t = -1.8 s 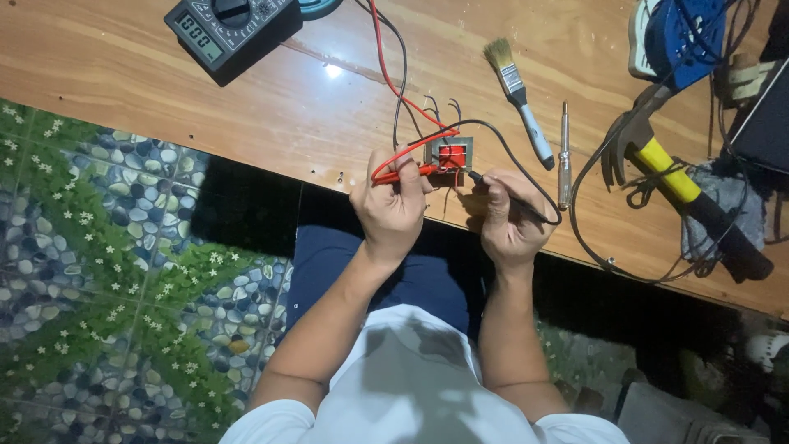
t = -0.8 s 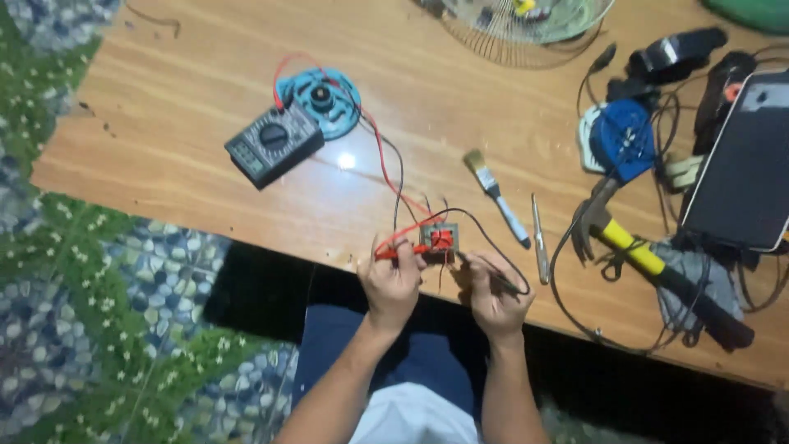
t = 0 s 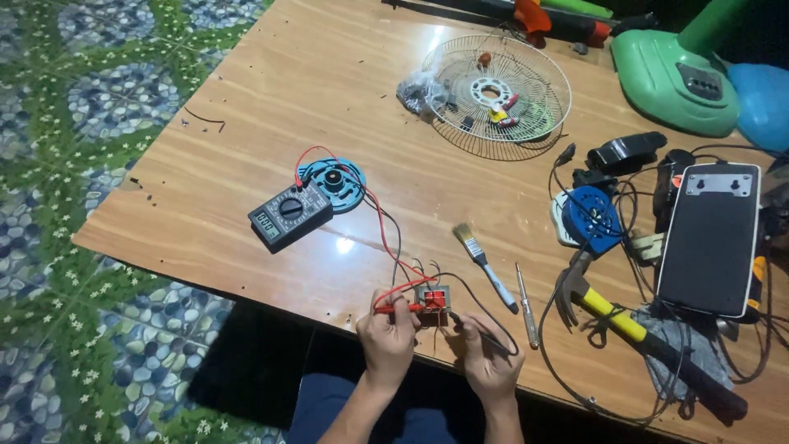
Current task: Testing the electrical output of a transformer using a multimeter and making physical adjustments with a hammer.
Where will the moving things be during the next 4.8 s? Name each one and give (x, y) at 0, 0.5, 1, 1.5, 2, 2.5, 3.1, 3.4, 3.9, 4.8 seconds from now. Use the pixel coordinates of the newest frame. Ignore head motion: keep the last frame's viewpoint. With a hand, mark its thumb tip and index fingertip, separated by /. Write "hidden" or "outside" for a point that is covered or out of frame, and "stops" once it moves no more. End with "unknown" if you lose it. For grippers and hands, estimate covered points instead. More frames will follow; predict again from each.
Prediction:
small metal transformer with red coil: (433, 298) (433, 298) (433, 298) (433, 298) (433, 298) (433, 298) (409, 281) (411, 282) (411, 268) (412, 277)
red multimeter probe: (398, 308) (398, 304) (398, 305) (398, 306) (397, 302) (380, 269) (372, 264) (369, 266) (367, 266) (370, 272)
black multimeter probe: (480, 334) (481, 330) (481, 330) (483, 332) (482, 324) (491, 284) (453, 272) (456, 278) (455, 261) (500, 285)
left hand: (402, 295)/(410, 304) (401, 292)/(410, 302) (401, 293)/(410, 300) (399, 290)/(410, 301) (402, 289)/(409, 289) (378, 253)/(395, 270) (366, 251)/(384, 263) (365, 249)/(383, 262) (359, 250)/(380, 260) (369, 262)/(375, 268)
right hand: (464, 327)/(464, 315) (465, 326)/(465, 314) (465, 325)/(467, 313) (466, 326)/(467, 312) (464, 318)/(463, 307) (470, 269)/(452, 268) (418, 296)/(442, 264) (413, 301)/(448, 269) (410, 287)/(447, 260) (470, 271)/(499, 269)

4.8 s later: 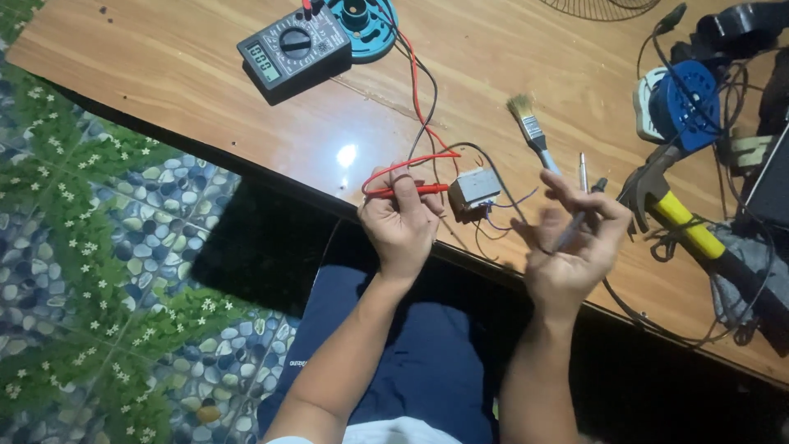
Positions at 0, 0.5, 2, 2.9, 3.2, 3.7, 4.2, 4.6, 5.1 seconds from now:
red multimeter probe: (411, 190) (442, 213) (443, 223) stops
black multimeter probe: (578, 220) (562, 222) (545, 234) stops
left hand: (410, 177)/(416, 186) (445, 188)/(462, 215) (441, 197)/(457, 221) stops
right hand: (542, 199)/(577, 199) (585, 207)/(527, 212) (551, 220)/(528, 224) (550, 222)/(529, 228) (549, 221)/(527, 227) (536, 220)/(522, 228) stops

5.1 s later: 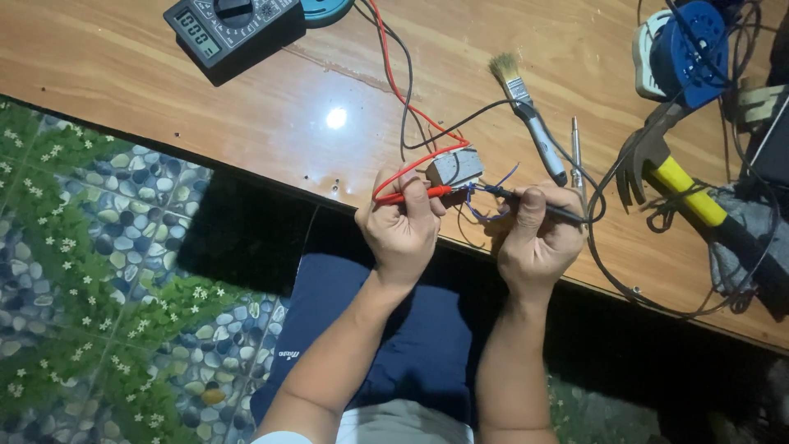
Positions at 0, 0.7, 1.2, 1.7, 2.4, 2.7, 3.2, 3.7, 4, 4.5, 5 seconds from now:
left hand: (413, 166)/(435, 190) (411, 165)/(432, 192) (413, 166)/(437, 196) (413, 164)/(438, 197) (414, 163)/(439, 195) (414, 161)/(438, 194) (414, 162)/(440, 198) (414, 164)/(438, 200) (417, 163)/(441, 198) (430, 174)/(443, 177) (423, 176)/(439, 192)

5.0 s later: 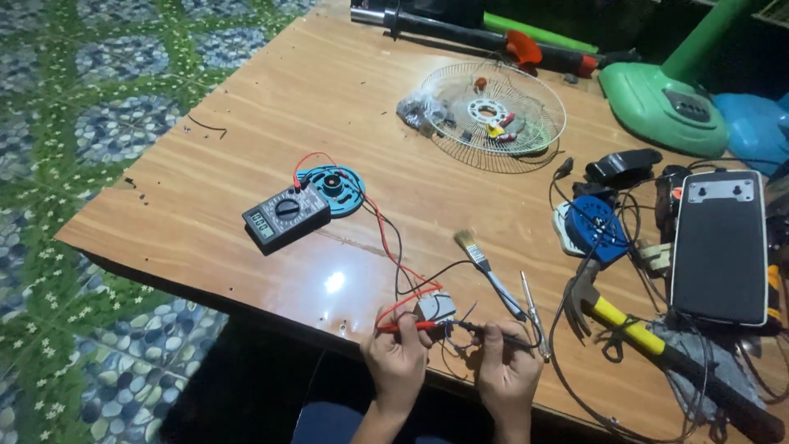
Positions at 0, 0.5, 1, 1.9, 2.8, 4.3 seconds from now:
left hand: (410, 313)/(422, 324) (409, 313)/(426, 334) (414, 312)/(427, 320) (396, 300)/(418, 327) (400, 305)/(418, 329) (399, 309)/(420, 335)

